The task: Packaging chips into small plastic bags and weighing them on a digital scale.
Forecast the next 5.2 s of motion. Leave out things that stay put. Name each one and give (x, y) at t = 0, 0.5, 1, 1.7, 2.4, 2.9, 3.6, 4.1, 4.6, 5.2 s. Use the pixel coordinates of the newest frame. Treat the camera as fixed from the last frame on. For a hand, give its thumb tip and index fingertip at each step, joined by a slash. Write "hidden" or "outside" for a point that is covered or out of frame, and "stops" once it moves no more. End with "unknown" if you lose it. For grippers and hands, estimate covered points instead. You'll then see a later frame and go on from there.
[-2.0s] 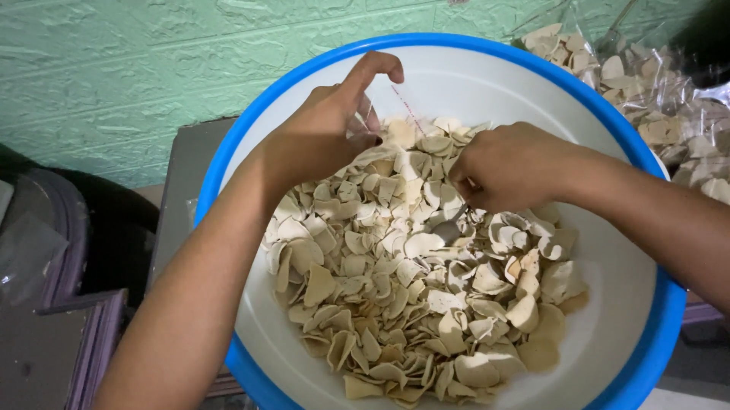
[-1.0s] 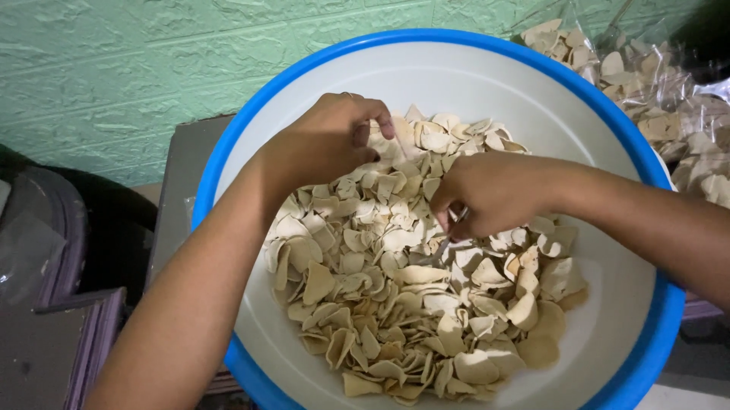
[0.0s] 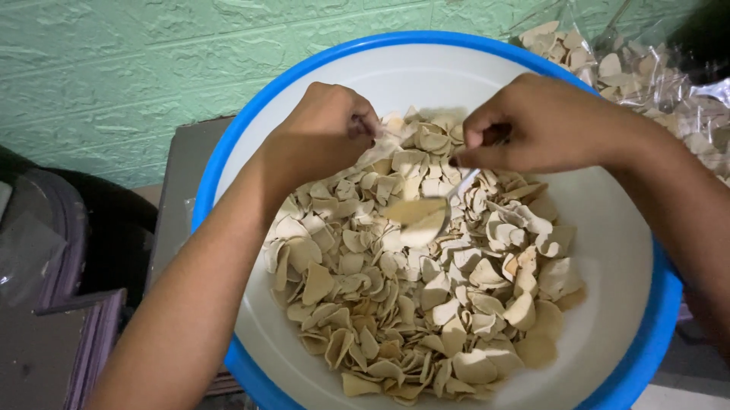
metal spoon: (454, 194) (468, 141) (477, 96) (455, 151) (443, 197) (425, 200) (435, 256) (434, 231) (446, 154) (440, 213)
small clear plastic bag: (374, 154) (357, 154) (381, 151) (393, 167) (394, 164) (397, 155) (396, 161) (398, 161) (400, 177) (399, 168)
left hand: (357, 134)/(380, 145) (361, 58)/(378, 118) (384, 129)/(394, 134) (387, 156)/(412, 136) (370, 128)/(399, 133) (369, 120)/(387, 126) (385, 140)/(400, 134) (381, 138)/(405, 140) (384, 167)/(412, 157) (382, 143)/(410, 146)
right hand: (458, 163)/(495, 173) (484, 94)/(518, 115) (509, 52)/(552, 92) (476, 149)/(490, 137) (477, 176)/(488, 184) (460, 185)/(463, 187) (440, 242)/(448, 247) (453, 202)/(462, 217) (465, 109)/(501, 145) (468, 197)/(478, 194)

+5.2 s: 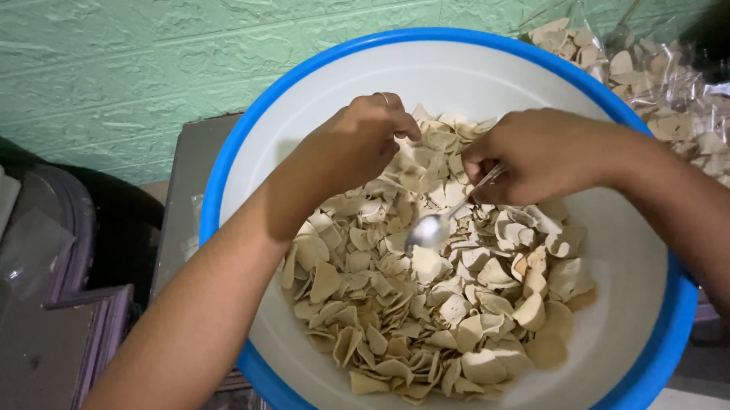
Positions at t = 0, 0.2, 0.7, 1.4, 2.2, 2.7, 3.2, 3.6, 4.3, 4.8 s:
metal spoon: (449, 214) (430, 202) (417, 250) (422, 258) (440, 222) (440, 168) (451, 227) (414, 243) (420, 286) (441, 280)
small clear plastic bag: (408, 169) (410, 168) (409, 168) (411, 169) (411, 163) (411, 161) (393, 171) (399, 172) stops
left hand: (392, 143)/(419, 147) (394, 148)/(404, 147) (392, 147)/(403, 144) (393, 146)/(406, 141) (401, 133)/(416, 138) (405, 139)/(417, 144) (377, 132)/(400, 137) (387, 147)/(392, 136) (379, 149)/(392, 136) (379, 149)/(391, 134)
right hand: (478, 198)/(488, 195) (464, 193)/(478, 193) (437, 234)/(447, 226) (435, 258)/(436, 248) (443, 194)/(481, 202) (466, 132)/(521, 146) (473, 209)/(490, 202) (430, 229)/(447, 221) (436, 279)/(455, 267) (443, 291)/(443, 267)

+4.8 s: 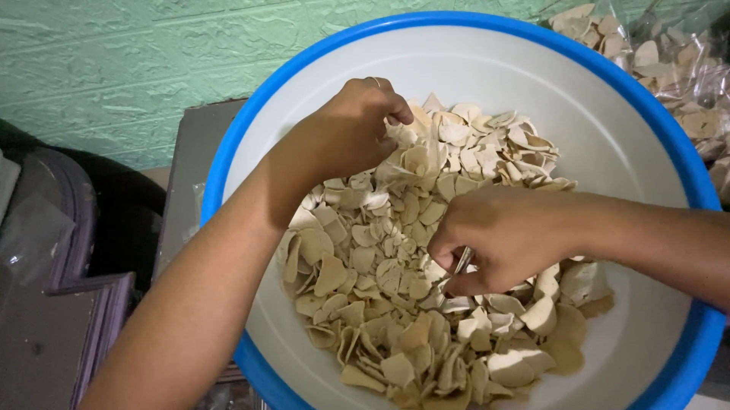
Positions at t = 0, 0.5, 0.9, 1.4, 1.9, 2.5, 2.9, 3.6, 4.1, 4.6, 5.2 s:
metal spoon: (451, 280) (455, 240) (467, 162) (466, 160) (454, 203) (466, 246) (470, 260) (470, 272) (467, 232) (442, 186) (448, 168)
left hand: (389, 140)/(402, 124) (394, 140)/(420, 131) (391, 148)/(427, 136) (401, 147)/(427, 146) (394, 148)/(427, 139) (384, 145)/(405, 135) (387, 148)/(403, 137) (387, 155)/(402, 141) (390, 154)/(416, 145) (391, 161)/(418, 147) (397, 147)/(427, 122)
right hand: (452, 291)/(453, 266) (453, 217)/(502, 219) (482, 118)/(538, 145) (474, 130)/(529, 158) (477, 179)/(528, 178) (479, 227)/(492, 220) (482, 253)/(492, 235) (471, 269)/(485, 250) (464, 215)/(508, 207) (463, 150)/(518, 167) (482, 141)/(454, 145)

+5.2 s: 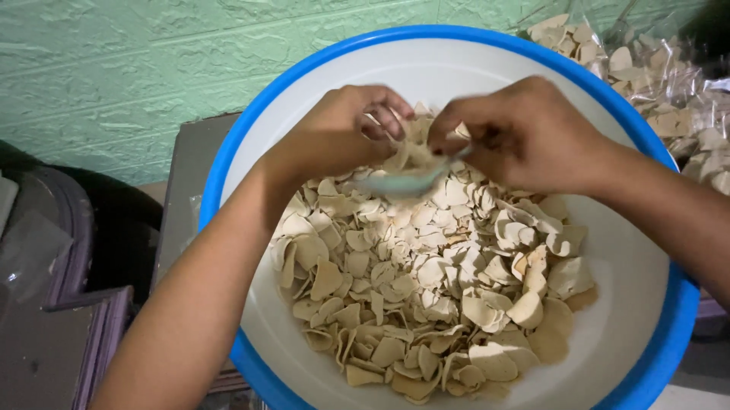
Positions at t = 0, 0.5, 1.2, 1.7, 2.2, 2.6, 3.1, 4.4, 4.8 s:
metal spoon: (432, 172) (441, 97) (555, 27) (577, 12) (548, 18) (492, 32) hidden (709, 109) outside
small clear plastic bag: (406, 157) (410, 159) (436, 128) (417, 81) (399, 70) (417, 85) outside (647, 154) (647, 157)
left hand: (384, 154)/(411, 129) (382, 130)/(385, 108) (410, 169)/(438, 63) (422, 140)/(413, 64) (415, 116)/(407, 66) (435, 130)/(435, 34) (369, 79)/(343, 20) (342, 133)/(293, 51) (342, 132)/(295, 53)
right hand: (463, 146)/(437, 150) (443, 128)/(502, 135) (514, 65)/(513, 56) (545, 10)/(548, 18) (530, 30)/(512, 58) (453, 92)/(456, 65) outside (697, 135)/(696, 108) (721, 126)/(702, 109)

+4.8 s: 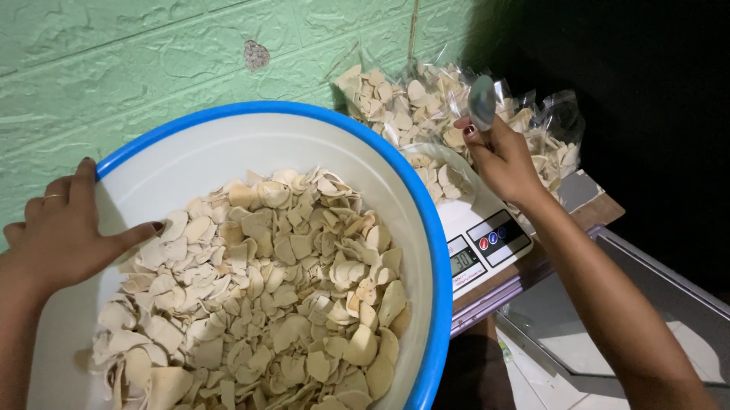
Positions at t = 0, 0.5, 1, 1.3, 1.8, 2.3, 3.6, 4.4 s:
metal spoon: (484, 116) (464, 114) (466, 103) (503, 90) outside (451, 5) (313, 287) (343, 261)
small clear plastic bag: (439, 171) (434, 171) (426, 163) (424, 120) (451, 22) (421, 73) (405, 94) (405, 94)
right hand: (473, 136)/(460, 126) (454, 144)/(451, 148) (455, 141)/(448, 146) (465, 112)/(462, 106) outside/(481, 1) (435, 39)/(439, 49) (342, 276)/(330, 273) (367, 259)/(359, 254)

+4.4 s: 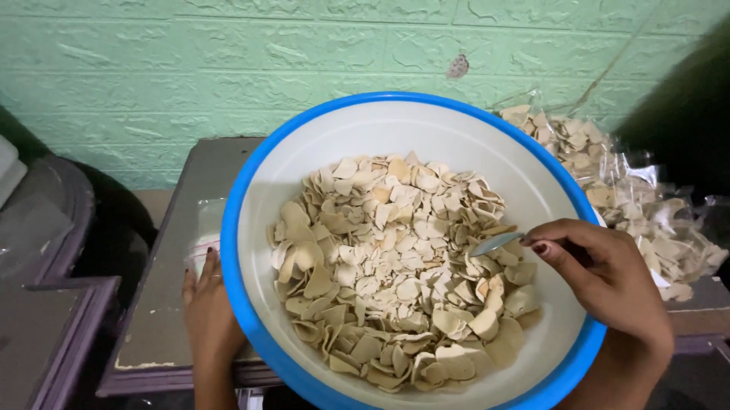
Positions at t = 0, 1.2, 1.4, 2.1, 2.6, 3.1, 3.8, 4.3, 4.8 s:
metal spoon: (513, 239) (436, 86) (445, 69) (461, 79) (451, 91) (437, 118) (431, 144) (418, 163) (421, 165)
small clear plastic bag: (208, 237) (431, 154) (425, 145) (414, 116) (415, 131) (420, 145) (436, 144) (435, 159) (428, 172)
left hand: (269, 288)/(244, 254) (434, 119)/(426, 127) (437, 121)/(428, 120) (422, 137)/(389, 97) (418, 147)/(411, 91) (422, 169)/(418, 124) (421, 187)/(432, 144) (428, 187)/(437, 153) (424, 213)/(445, 141)
right hand: (540, 244)/(529, 239) (435, 121)/(439, 128) (435, 107)/(439, 116) (451, 110)/(459, 108) (449, 123)/(451, 111) (446, 131)/(444, 123) (447, 142)/(448, 129) (435, 178)/(419, 159) (443, 208)/(424, 146)

